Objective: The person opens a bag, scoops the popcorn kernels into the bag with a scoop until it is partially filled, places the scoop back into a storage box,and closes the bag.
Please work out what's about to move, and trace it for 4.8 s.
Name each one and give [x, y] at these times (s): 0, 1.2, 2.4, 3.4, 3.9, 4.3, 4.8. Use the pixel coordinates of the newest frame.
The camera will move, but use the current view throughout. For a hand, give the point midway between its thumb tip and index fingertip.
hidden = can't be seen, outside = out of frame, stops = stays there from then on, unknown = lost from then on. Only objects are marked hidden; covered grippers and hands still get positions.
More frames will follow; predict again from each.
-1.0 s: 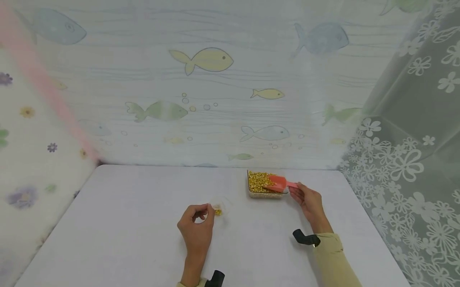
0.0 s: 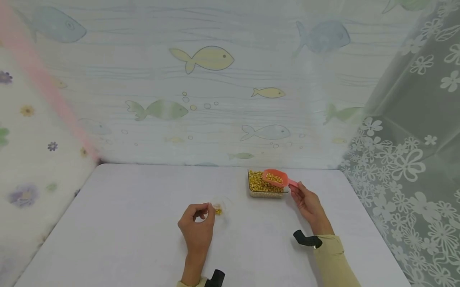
pink plastic scoop: [278, 179] [275, 176] [251, 192] [236, 202] [234, 205] stops
right hand: [295, 182] [291, 180] [268, 189] [255, 196] [253, 197] [252, 197] [248, 197]

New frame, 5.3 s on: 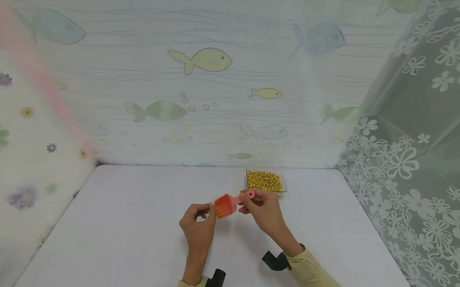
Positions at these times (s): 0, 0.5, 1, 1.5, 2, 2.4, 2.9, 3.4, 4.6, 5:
pink plastic scoop: [228, 204] [227, 205] [226, 205] [230, 204] [237, 203] [254, 194] [273, 183] [279, 179] [278, 184] [278, 185]
right hand: [238, 196] [235, 198] [237, 197] [244, 197] [255, 194] [273, 189] [292, 180] [297, 178] [292, 180] [293, 182]

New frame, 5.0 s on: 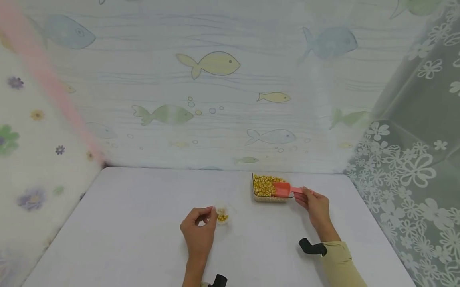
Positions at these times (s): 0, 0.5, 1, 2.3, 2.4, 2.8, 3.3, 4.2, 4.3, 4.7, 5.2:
pink plastic scoop: [285, 190] [284, 187] [284, 185] [281, 185] [278, 188] [265, 200] [248, 212] [240, 211] [239, 211] [237, 214] [234, 214]
small clear plastic bag: [224, 215] [223, 216] [224, 216] [226, 218] [225, 218] [224, 218] [223, 219] [223, 223] [223, 222] [223, 227] [224, 228]
right hand: [300, 187] [302, 189] [301, 188] [300, 188] [297, 190] [284, 199] [268, 208] [260, 208] [259, 207] [256, 209] [246, 206]

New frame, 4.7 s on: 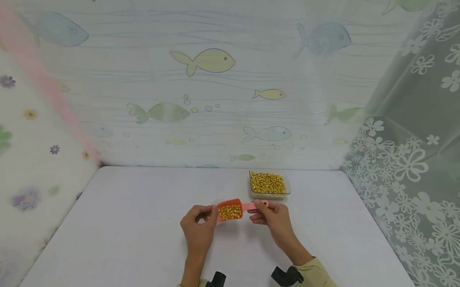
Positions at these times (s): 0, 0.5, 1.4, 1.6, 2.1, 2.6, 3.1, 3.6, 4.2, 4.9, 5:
pink plastic scoop: [233, 209] [230, 209] [228, 208] [229, 209] [243, 208] [270, 201] [289, 188] [287, 185] [283, 184] [280, 186] [280, 185]
right hand: [252, 204] [242, 201] [238, 202] [240, 202] [261, 203] [291, 199] [306, 188] [294, 181] [291, 177] [295, 182] [295, 182]

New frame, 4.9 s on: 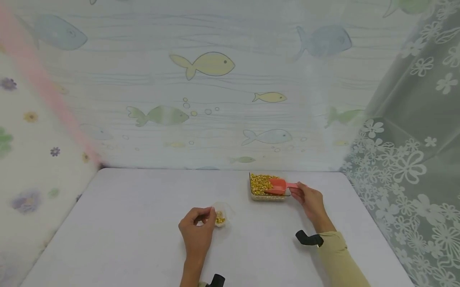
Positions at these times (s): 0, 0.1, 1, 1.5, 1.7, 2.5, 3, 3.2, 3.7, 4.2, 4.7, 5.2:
pink plastic scoop: [280, 186] [279, 185] [276, 176] [278, 175] [276, 176] [264, 189] [246, 198] [242, 202] [236, 206] stops
right hand: [294, 182] [294, 183] [293, 179] [294, 180] [293, 180] [282, 188] [265, 194] [261, 197] [256, 201] stops

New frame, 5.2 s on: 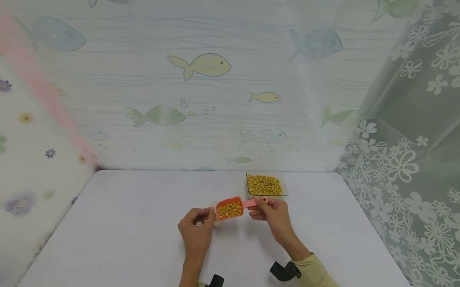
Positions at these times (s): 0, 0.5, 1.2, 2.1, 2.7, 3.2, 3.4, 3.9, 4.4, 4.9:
pink plastic scoop: [233, 207] [230, 206] [232, 208] [273, 193] [282, 186] [278, 184] [276, 184] stops
right hand: [252, 200] [243, 199] [245, 200] [292, 192] [297, 185] [289, 182] [287, 180] [290, 182] stops

